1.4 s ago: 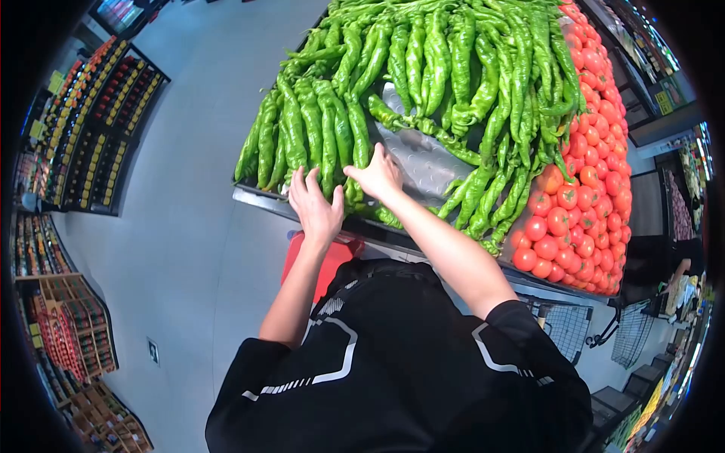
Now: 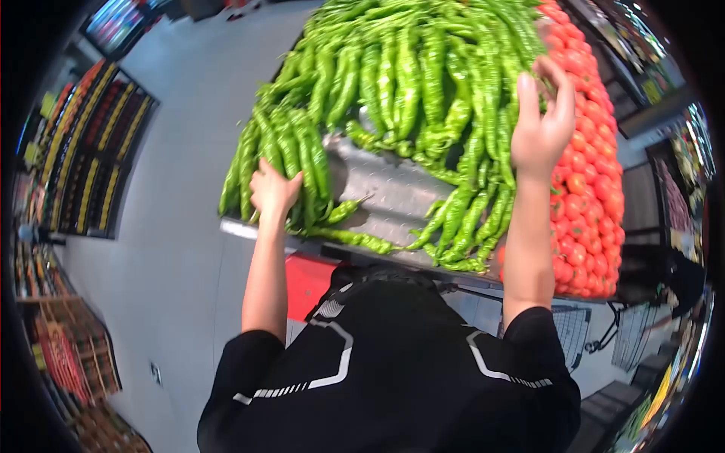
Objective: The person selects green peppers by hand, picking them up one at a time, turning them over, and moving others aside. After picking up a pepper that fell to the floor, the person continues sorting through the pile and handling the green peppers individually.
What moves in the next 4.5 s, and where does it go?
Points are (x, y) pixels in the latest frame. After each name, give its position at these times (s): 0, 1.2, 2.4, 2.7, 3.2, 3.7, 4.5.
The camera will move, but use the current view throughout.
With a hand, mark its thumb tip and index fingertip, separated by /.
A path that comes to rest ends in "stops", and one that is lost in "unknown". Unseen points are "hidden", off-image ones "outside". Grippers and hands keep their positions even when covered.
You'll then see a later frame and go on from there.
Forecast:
pair of large green peppers: (279, 145) (198, 184) (394, 65) stops
pair of green peppers: hidden (248, 151) (248, 151) (240, 159) (209, 168) (334, 35) (313, 73)
left hand: (300, 175)/(261, 163) (217, 208)/(197, 189) (266, 156)/(227, 152) (258, 171)/(225, 161) (209, 168)/(204, 163) (350, 47)/(311, 25) (247, 142)/(221, 139)
right hand: (512, 77)/(529, 64) (362, 229)/(360, 224) (380, 235)/(377, 230) (341, 234)/(339, 229) (368, 233)/(364, 227) (370, 237)/(367, 232) (373, 231)/(370, 226)

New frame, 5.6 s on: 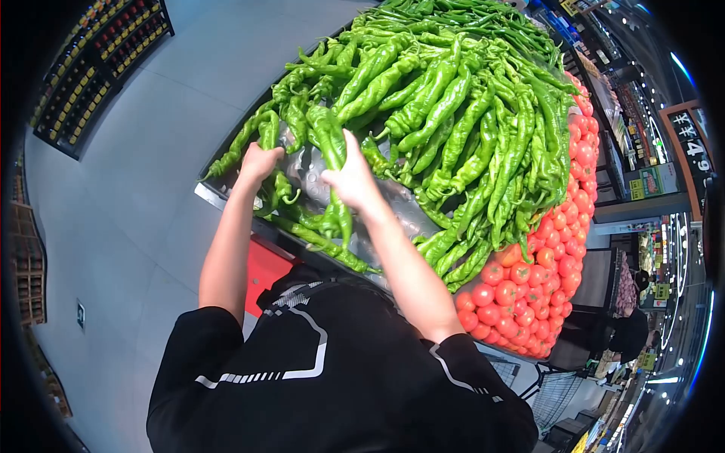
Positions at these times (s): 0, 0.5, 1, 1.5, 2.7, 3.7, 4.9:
bunch of long green peppers: (334, 161) (460, 184) (480, 113) hidden hidden hidden hidden
handful of green peppers: (268, 156) (267, 145) (441, 61) (413, 72) (413, 72) hidden hidden
slender green peppers: (230, 154) (230, 154) (230, 154) hidden hidden (261, 153) (514, 92)
long thin green pepper: (326, 246) (326, 246) (326, 246) (326, 246) (326, 246) (326, 246) (552, 146)
wrinkled green pepper with stem: (308, 221) (308, 221) (308, 221) (308, 221) (308, 221) (304, 216) (501, 176)
left hand: (282, 152)/(267, 150) (276, 142)/(264, 115) (452, 73)/(421, 43) (390, 61)/(364, 52) (402, 64)/(378, 37) (258, 172)/(238, 140) (421, 87)/(417, 41)
right hand: (326, 172)/(347, 128) (454, 201)/(480, 135) (470, 98)/(498, 82) (467, 109)/(490, 91) (430, 163)/(440, 148) (330, 250)/(328, 221) (468, 196)/(509, 160)

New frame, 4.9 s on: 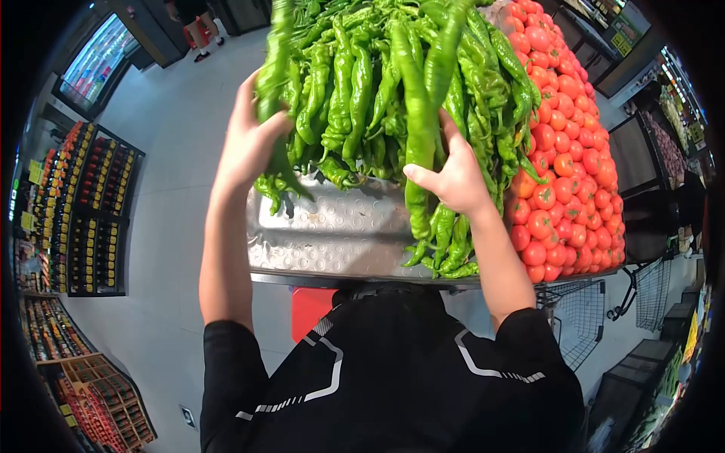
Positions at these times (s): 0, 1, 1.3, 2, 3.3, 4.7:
slender green peppers: (273, 91) (385, 40) hidden hidden hidden hidden
long thin green pepper: (444, 62) (504, 165) (525, 187) (523, 213) (344, 261) (344, 261)
wrinkled green pepper with stem: (418, 130) (475, 216) (488, 237) (479, 254) (342, 248) (321, 259)
small dark green pepper: hidden (382, 221) (365, 279) (375, 247) (391, 113) hidden
left hand: (288, 112)/(270, 73) (392, 46)/(349, 22) (375, 244)/(367, 230) (354, 259)/(355, 247) (341, 215)/(338, 204) (263, 236)/(258, 230)
right hand: (405, 168)/(433, 103) (452, 232)/(475, 187) (472, 244)/(494, 208) (476, 248)/(496, 223) (421, 131)/(425, 114) (360, 244)/(353, 228)

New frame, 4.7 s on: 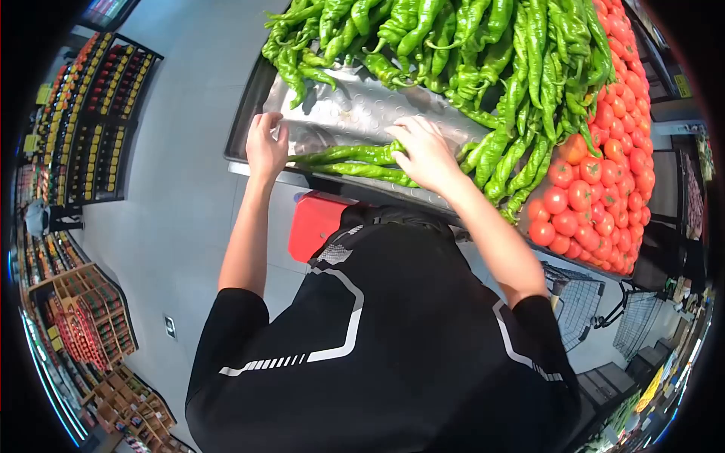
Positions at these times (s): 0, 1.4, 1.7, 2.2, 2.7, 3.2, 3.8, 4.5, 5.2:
long thin green pepper: (360, 171) (360, 171) (372, 171) (283, 121) (293, 150) (286, 152) stops
wrinkled green pepper with stem: (353, 154) (299, 155) (310, 154) (293, 161) (277, 151) (311, 143) stops
twisted green pepper: hidden hidden hidden hidden hidden hidden (329, 0) (290, 114) (303, 127)
left hand: (284, 125)/(279, 117) (282, 147)/(280, 140) (299, 144)/(298, 141) (298, 158)/(292, 160) (287, 132)/(278, 126) (299, 66)/(274, 64) outside (306, 119)/(281, 119) (325, 46)/(301, 31)
right hand: (398, 150)/(394, 131) (379, 169)/(375, 158) (401, 180)/(395, 164) (304, 135)/(305, 121) (302, 140)/(300, 133) (325, 159)/(325, 155) (377, 170)/(374, 163) (334, 145)/(322, 110) (373, 170)/(370, 160)

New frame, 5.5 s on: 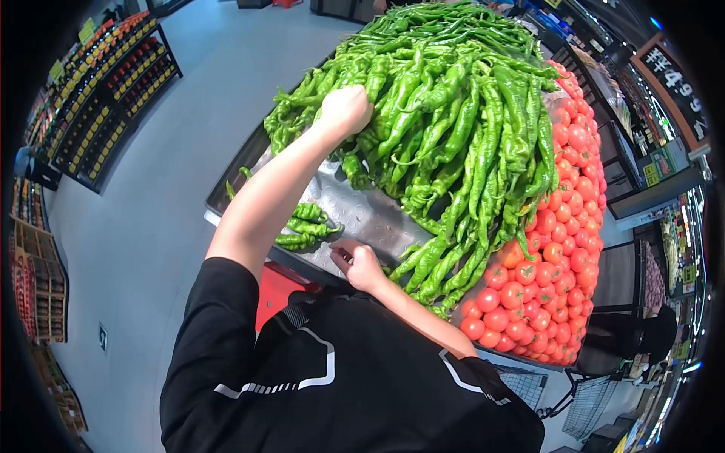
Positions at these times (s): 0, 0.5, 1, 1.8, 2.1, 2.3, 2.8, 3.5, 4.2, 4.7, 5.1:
bumpy green pepper: (368, 93) (381, 84) (292, 184) (273, 181) (273, 181) (273, 181) (273, 181) (273, 181) hidden hidden hidden
tapered green pepper: hidden hidden hidden hidden hidden hidden (284, 181) (284, 181) (284, 181) (285, 177) (246, 172)
left hand: (369, 106)/(355, 102) (388, 96)/(363, 90) (295, 191)/(302, 188) (304, 414)/(309, 417) (275, 409)/(280, 408) (235, 398)/(240, 402) (170, 398)/(175, 401) (138, 316)/(139, 319) (185, 160)/(185, 161) (199, 164)/(196, 165) (203, 167)/(201, 167)
right hand: (333, 255)/(333, 247) (329, 258)/(330, 251) (315, 216)/(311, 205) (307, 297)/(305, 290) (308, 327)/(307, 323) (286, 280)/(286, 277) (247, 228)/(262, 224) (167, 177)/(168, 181) (252, 195)/(256, 199) (277, 186)/(285, 187) (236, 174)/(240, 183)

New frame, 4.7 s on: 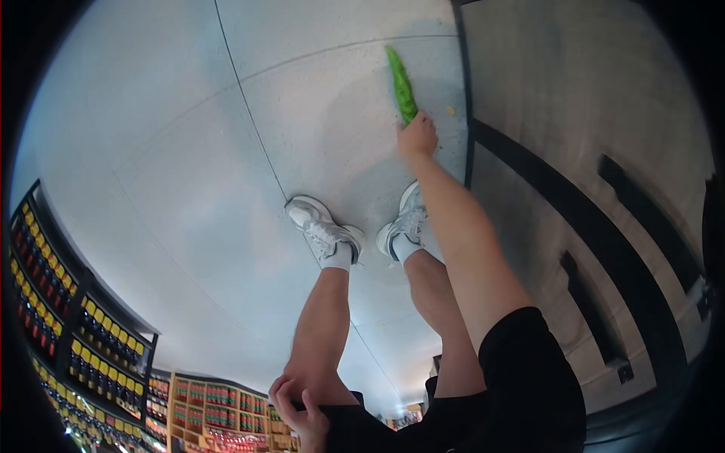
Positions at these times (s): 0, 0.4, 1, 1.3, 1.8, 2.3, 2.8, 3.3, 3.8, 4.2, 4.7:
tapered green pepper: (403, 93) (367, 219) hidden hidden hidden hidden hidden hidden hidden hidden hidden
left hand: (307, 389)/(294, 382) (332, 391)/(314, 380) unknown
right hand: (398, 126)/(418, 115) (348, 251)/(363, 238) unknown

